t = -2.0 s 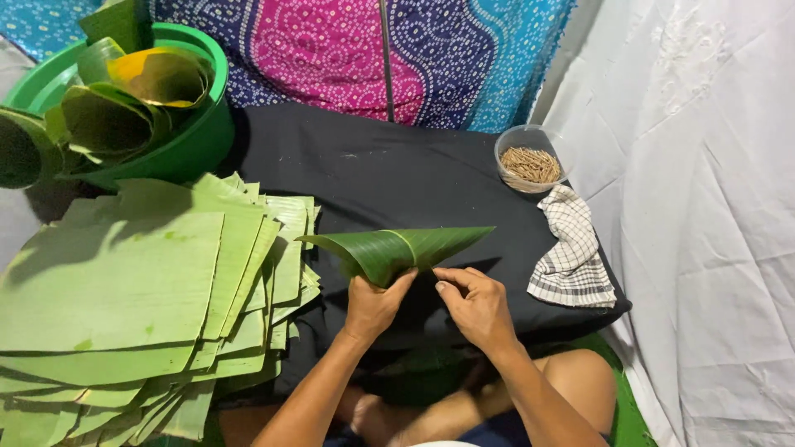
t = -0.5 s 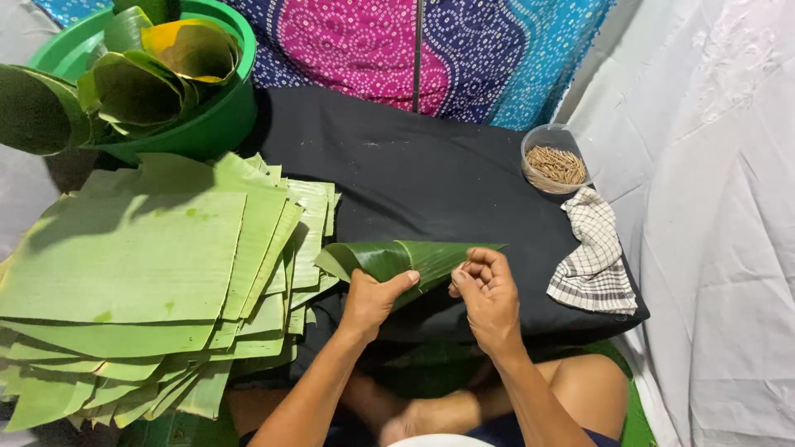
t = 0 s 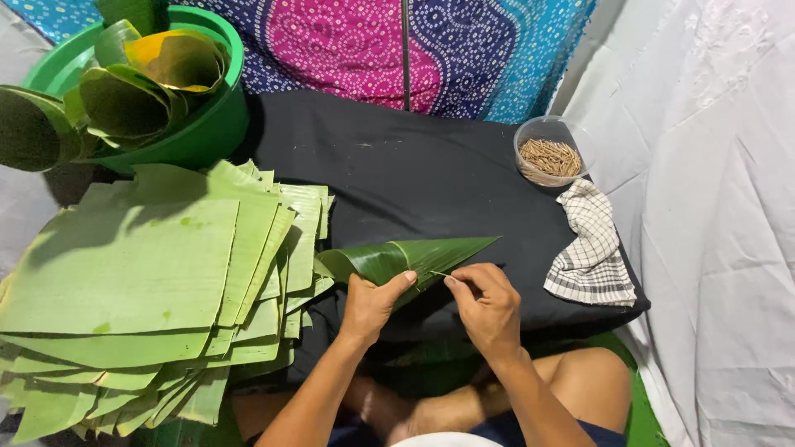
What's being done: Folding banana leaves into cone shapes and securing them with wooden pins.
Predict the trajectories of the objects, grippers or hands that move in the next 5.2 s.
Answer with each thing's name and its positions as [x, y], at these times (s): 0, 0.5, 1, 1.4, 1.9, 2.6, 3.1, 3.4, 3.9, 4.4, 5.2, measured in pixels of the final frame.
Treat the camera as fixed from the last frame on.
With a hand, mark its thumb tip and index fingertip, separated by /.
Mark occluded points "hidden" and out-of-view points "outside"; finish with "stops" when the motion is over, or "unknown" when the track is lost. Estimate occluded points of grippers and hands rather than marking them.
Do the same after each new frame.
banana leaf cone: [405, 261] [405, 261] [404, 264] [418, 259] [426, 261] [430, 262] [434, 264] [437, 269] [423, 258] [441, 226] [430, 240]
left hand: [411, 274]/[410, 272] [413, 277]/[408, 278] [422, 283]/[419, 280] [423, 276]/[421, 269] [425, 274]/[424, 265] [428, 272]/[433, 272] [431, 273]/[435, 270] [434, 279]/[435, 272] [433, 274]/[424, 258] [402, 242]/[378, 207] [457, 297]/[411, 224]
right hand: [451, 279]/[455, 277] [452, 284]/[453, 279] [451, 285]/[452, 281] [449, 277]/[450, 272] [458, 293]/[453, 278] [466, 294]/[460, 280] [462, 294]/[461, 282] [460, 292]/[461, 281] [459, 311]/[461, 258] [450, 282]/[450, 258] [449, 298]/[456, 264]

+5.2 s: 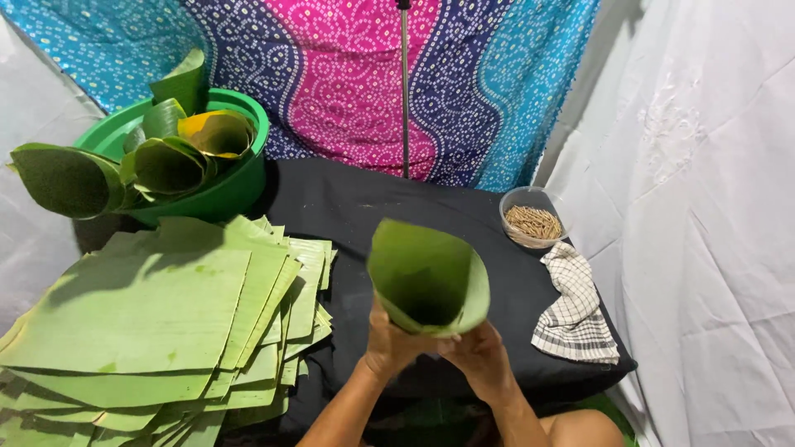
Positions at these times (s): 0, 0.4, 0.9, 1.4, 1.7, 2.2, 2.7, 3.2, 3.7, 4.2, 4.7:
banana leaf cone: [430, 286] [450, 343] [445, 347] [444, 339] [451, 322] [460, 310] [445, 305] [433, 295] [435, 264] [427, 257] [416, 245]
left hand: [453, 338]/[412, 269] [430, 331]/[436, 311] [425, 353]/[446, 357] [419, 340]/[438, 312] [419, 355]/[440, 283] [453, 337]/[422, 214] [418, 270]/[435, 235] [415, 256]/[431, 204] [448, 318]/[414, 222] [412, 258]/[378, 213] [410, 254]/[379, 235]
right hand: [447, 343]/[454, 311] [463, 326]/[473, 294] [464, 342]/[466, 316] [469, 337]/[468, 291] [493, 331]/[478, 266] [473, 287]/[466, 268] [473, 279]/[470, 240] [460, 251]/[463, 231] [463, 217]/[458, 216] [429, 310]/[441, 252] [414, 306]/[446, 250]

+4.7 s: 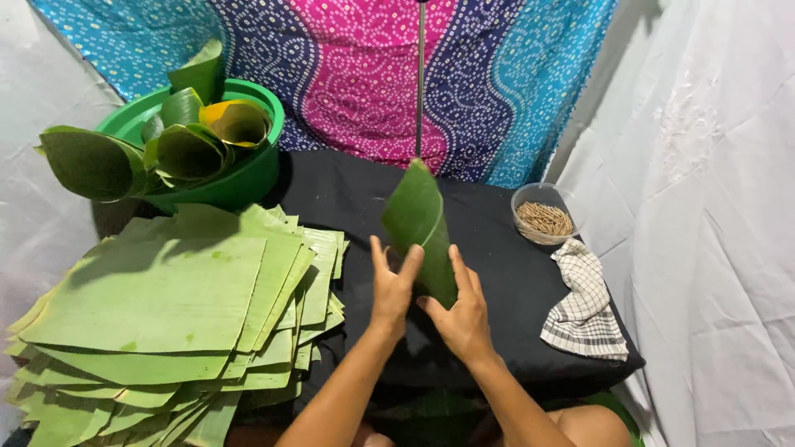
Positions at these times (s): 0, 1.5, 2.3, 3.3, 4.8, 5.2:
banana leaf cone: [422, 241] [394, 230] [168, 11] [183, 105] [150, 120] [150, 120]
banana leaf sheet: [152, 294] [152, 294] [152, 294] [152, 294] [176, 313] [180, 294]
left hand: [416, 249]/[386, 230] [396, 299]/[363, 218] [153, 15]/outside [183, 128]/[116, 63] [114, 285]/[87, 270] [93, 270]/[91, 265]
right hand: [419, 301]/[453, 247] [424, 278]/[421, 242] [206, 79]/outside [247, 139]/[230, 100] [263, 276]/[272, 262] [277, 255]/[281, 253]

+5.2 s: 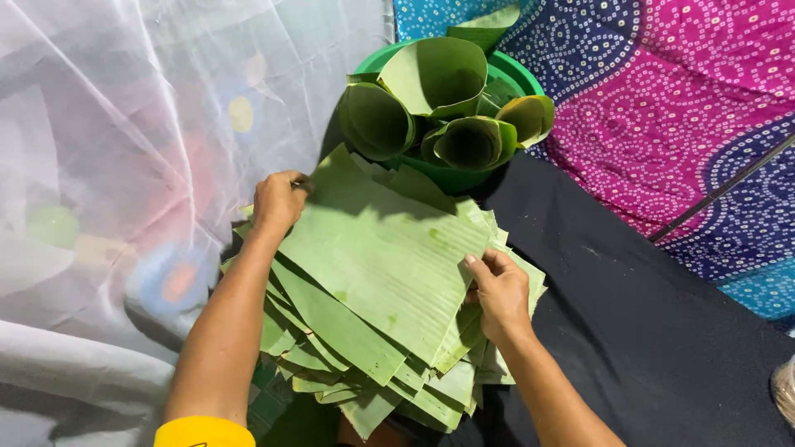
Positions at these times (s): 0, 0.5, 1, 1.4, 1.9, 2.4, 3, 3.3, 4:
banana leaf sheet: [383, 258] [374, 259] [372, 259] [418, 278] [610, 373] [637, 414] [655, 390] [659, 418] [638, 415]
left hand: [308, 186]/[306, 180] [306, 208]/[294, 187] [304, 204]/[295, 185] [331, 221]/[327, 215] [501, 296]/[497, 287] [530, 339]/[527, 289] [583, 425]/[551, 372] [564, 404]/[554, 346] outside/[616, 394]
right hand: [468, 258]/[468, 255] [448, 273]/[448, 260] [453, 276]/[460, 276] [515, 299]/[511, 290] [714, 427]/[708, 416] outside outside outside outside

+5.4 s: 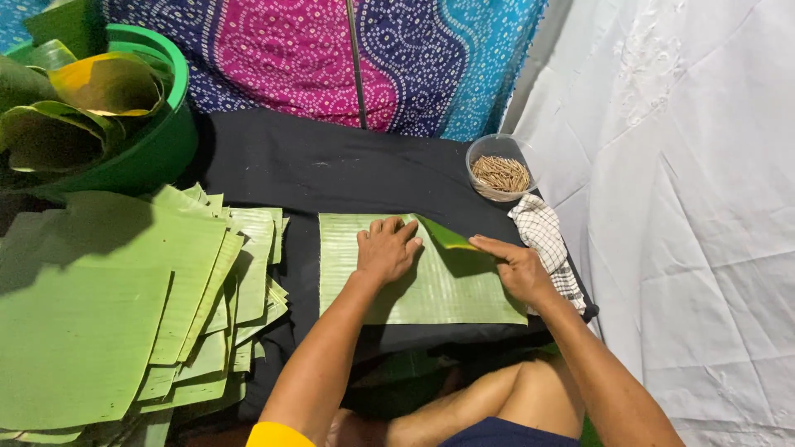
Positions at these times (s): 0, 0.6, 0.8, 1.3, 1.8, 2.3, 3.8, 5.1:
banana leaf sheet: [420, 273] [421, 272] [420, 273] [425, 274] [425, 273] [426, 273] [421, 281] [421, 245]
left hand: [418, 241]/[414, 224] [411, 222]/[406, 219] [409, 232]/[404, 198] [411, 231]/[418, 223] [399, 232]/[416, 220] [417, 240]/[431, 227] [392, 239]/[415, 229] [396, 267]/[392, 231]
right hand: [496, 263]/[475, 239] [481, 282]/[463, 265] [481, 284]/[464, 269] [496, 281]/[478, 238] [488, 287]/[469, 266] [501, 279]/[476, 257] [463, 302]/[459, 301] [443, 257]/[474, 221]

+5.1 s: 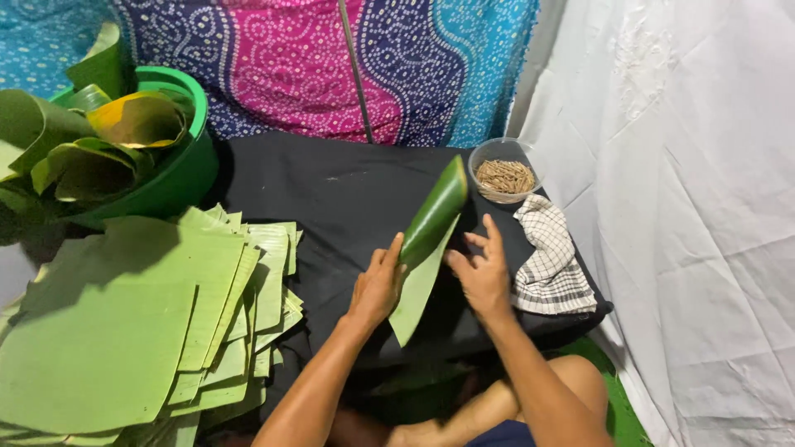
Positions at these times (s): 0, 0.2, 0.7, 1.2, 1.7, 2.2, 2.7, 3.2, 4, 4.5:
banana leaf sheet: [427, 246] [425, 251] [420, 251] [422, 255] [414, 275] [413, 296] [405, 295] [412, 277] [408, 289] [405, 277]
left hand: [404, 269]/[398, 234] [411, 271]/[400, 243] [427, 294]/[425, 277] [430, 303]/[433, 288] [398, 265]/[377, 223] [392, 258]/[388, 251] [393, 263]/[391, 252] [396, 289]/[403, 269] [408, 273]/[406, 272] [397, 279]/[394, 269]
right hand: [448, 256]/[477, 220] [441, 251]/[458, 232] [436, 251]/[436, 233] [443, 255]/[423, 253] [421, 278]/[402, 270] [401, 288]/[415, 249] [406, 322]/[417, 262] [461, 315]/[434, 272] [436, 298]/[423, 261] [441, 293]/[433, 271]

